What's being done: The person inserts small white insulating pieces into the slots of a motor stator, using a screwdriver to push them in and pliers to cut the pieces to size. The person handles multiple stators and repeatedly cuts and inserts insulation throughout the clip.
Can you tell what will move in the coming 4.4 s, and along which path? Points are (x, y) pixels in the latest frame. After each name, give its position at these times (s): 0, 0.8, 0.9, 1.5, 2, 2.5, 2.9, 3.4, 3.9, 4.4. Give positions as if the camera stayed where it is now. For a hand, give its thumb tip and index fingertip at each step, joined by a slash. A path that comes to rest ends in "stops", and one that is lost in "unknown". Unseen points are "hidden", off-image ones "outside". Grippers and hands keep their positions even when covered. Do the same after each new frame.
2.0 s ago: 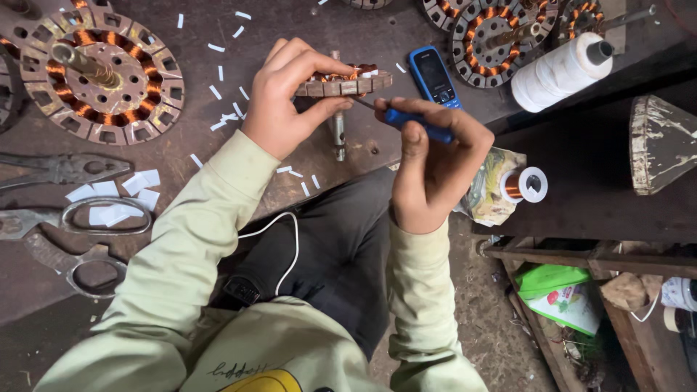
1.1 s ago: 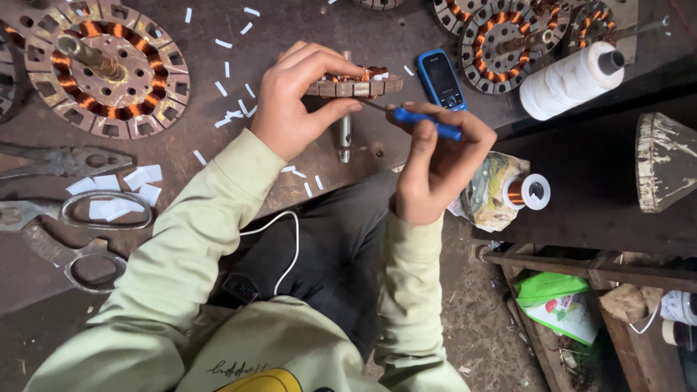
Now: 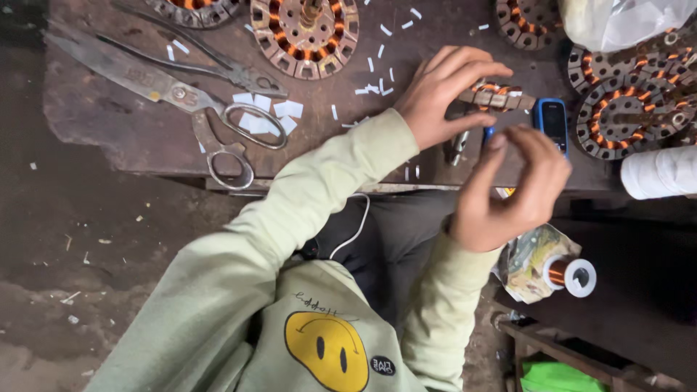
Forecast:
copper-wound motor stator with shaft: (495, 98) (458, 84) (456, 86) (451, 80) stops
large metal scissors: (191, 103) (191, 103) (191, 103) (191, 103) (191, 103) (223, 116) (234, 158) (244, 171) (245, 173) (221, 120)
small white insulating paper piece: hidden hidden hidden hidden hidden hidden (225, 53) (188, 124) (187, 125) (165, 110)
left hand: (490, 126)/(502, 75) (299, 92)/(310, 78) (295, 92)/(312, 75) (307, 70)/(302, 57) (295, 84)/(325, 61) (293, 57)/(310, 47) (232, 55)/(235, 37) (185, 129)/(181, 113) (184, 130)/(180, 117) (159, 123)/(149, 110)
right hand: (496, 145)/(507, 142) (470, 119)/(525, 77) (473, 121)/(525, 77) (313, 168)/(321, 143) (248, 190)/(235, 145) (255, 182)/(252, 143) (242, 210)/(262, 188) (223, 224)/(247, 206) (228, 222)/(265, 218) (222, 171)/(253, 152)

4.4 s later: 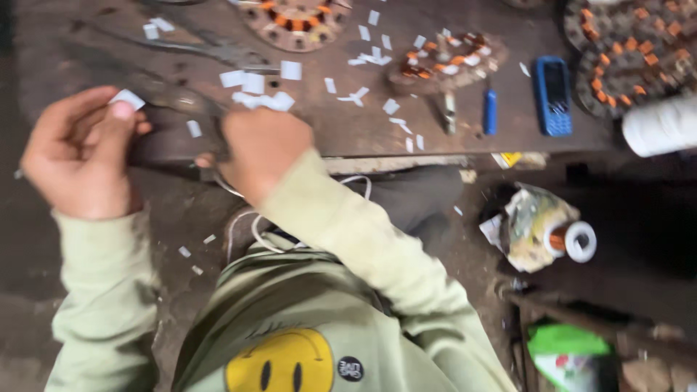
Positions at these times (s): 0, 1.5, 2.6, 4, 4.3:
copper-wound motor stator with shaft: (446, 63) (448, 76) (433, 80) (455, 86) (458, 84)
large metal scissors: (194, 107) (176, 81) stops
small white insulating paper piece: (127, 100) (465, 117) (463, 100) (479, 99) (482, 96)
left hand: (123, 115)/(108, 101) (454, 94)/(465, 72) (438, 101)/(458, 68) (463, 100)/(478, 75) (465, 96)/(481, 74)
right hand: (201, 164)/(234, 141) (465, 129)/(480, 123) (470, 123)/(476, 108) (465, 123)/(476, 109) (463, 121)/(478, 98)

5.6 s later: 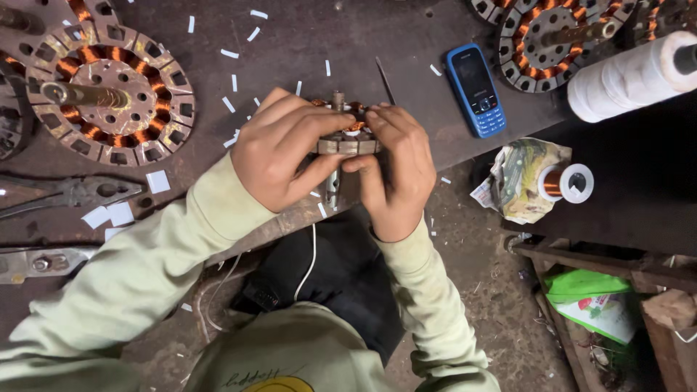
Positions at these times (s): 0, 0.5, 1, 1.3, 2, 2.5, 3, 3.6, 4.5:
copper-wound motor stator with shaft: (346, 139) (373, 160) (346, 193) (356, 199) (345, 176) (345, 168) (348, 174) (346, 175) (341, 173)
blue-handled screwdriver: (388, 87) (388, 87) (487, 165) (444, 175) (409, 182) (444, 179) (477, 181) (404, 205) (424, 271)
left hand: (339, 155)/(343, 118) (350, 164)/(360, 126) (334, 165)/(348, 131) (345, 169)/(351, 132) (346, 159)/(343, 121) (344, 150)/(338, 120) (344, 152)/(339, 125) (342, 155)/(339, 125) (334, 151)/(328, 119)
right hand: (353, 148)/(372, 116) (408, 135)/(434, 118) (480, 186)/(495, 193) (482, 234)/(509, 223) (395, 202)/(440, 215) (474, 204)/(499, 201) (512, 189)/(525, 194) (383, 199)/(410, 213) (400, 233)/(433, 241)

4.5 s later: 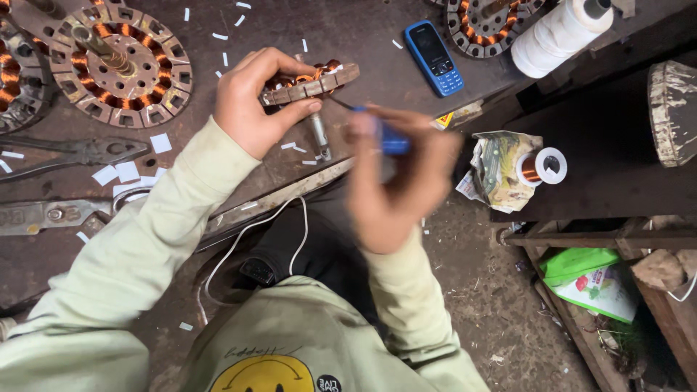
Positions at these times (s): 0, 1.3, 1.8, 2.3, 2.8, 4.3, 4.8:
copper-wound motor stator with shaft: (310, 84) (280, 73) stops
blue-handled screwdriver: (376, 128) (271, 131) (270, 141) stops
large metal scissors: (58, 213) (58, 213) (58, 213) (58, 213) (121, 206) (154, 258) (158, 259)
left hand: (313, 106)/(304, 75) (149, 114)/(157, 92) (163, 142)/(161, 126) (167, 129)/(159, 120) (140, 105)/(143, 92) (52, 265)/(32, 252) (51, 267)/(34, 253)
right hand: (361, 122)/(388, 126) (263, 157)/(254, 140) (148, 270)/(108, 226) (151, 228)/(137, 203) (192, 241)/(186, 216) (169, 303)/(181, 285) (168, 306)/(187, 292)

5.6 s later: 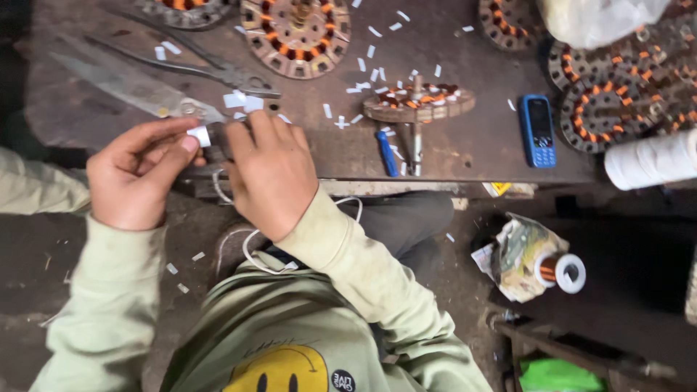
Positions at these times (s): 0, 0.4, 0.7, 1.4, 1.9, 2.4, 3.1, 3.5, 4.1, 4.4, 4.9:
copper-wound motor stator with shaft: (419, 103) (419, 103) (424, 109) (425, 112) (430, 114) (440, 116) (440, 115) (430, 124) (426, 137) stops
small white insulating paper piece: (198, 136) (339, 161) (449, 140) (463, 132) (468, 127) (476, 131) (471, 130) (468, 132) (466, 118) (462, 120) (461, 122)
left hand: (189, 146)/(188, 122) (323, 157)/(333, 128) (420, 132)/(437, 96) (439, 127)/(448, 102) (443, 128)/(449, 103) (453, 128)/(457, 105) (449, 139)/(466, 107) (456, 137)/(468, 110) (448, 132)/(464, 108) (450, 134)/(459, 103) (449, 134)/(465, 106)
right hand: (234, 170)/(230, 132) (360, 181)/(359, 161) (458, 152)/(468, 142) (467, 154)/(473, 139) (459, 155)/(470, 132) (463, 161)/(473, 137) (461, 154)/(473, 132) (458, 134)/(497, 103) (450, 134)/(484, 113) (445, 137)/(482, 115) (445, 138)/(481, 118)

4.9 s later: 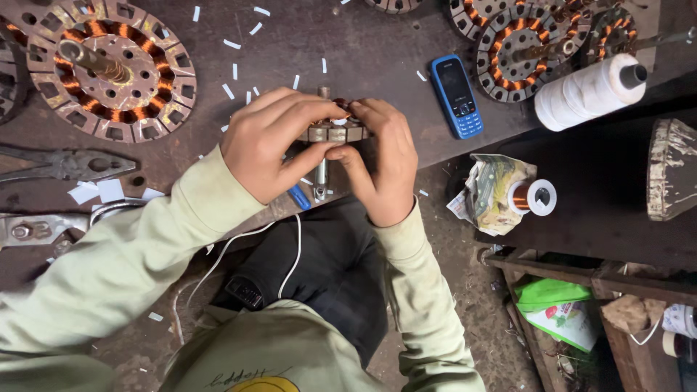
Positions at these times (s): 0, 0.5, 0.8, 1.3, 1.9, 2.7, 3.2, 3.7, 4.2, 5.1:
blue-handled screwdriver: (296, 195) (296, 195) (296, 195) (296, 195) (296, 195) (357, 223) (344, 174) (342, 170) (340, 151) (332, 146)
left hand: (327, 146)/(329, 110) (332, 146)/(339, 112) (326, 147)/(342, 124) (333, 148)/(345, 119) (329, 151)/(336, 105) (338, 157)/(346, 117) (332, 147)/(334, 111) (332, 147)/(336, 115) (332, 150)/(332, 116) (329, 148)/(337, 109)
right hand: (328, 147)/(360, 109) (321, 166)/(364, 110) (310, 174)/(358, 114) (313, 175)/(361, 115) (322, 189)/(362, 161) (350, 233)/(356, 202) (347, 183)/(330, 161) (341, 179)/(330, 155) (343, 180)/(346, 146) (325, 176)/(338, 145)

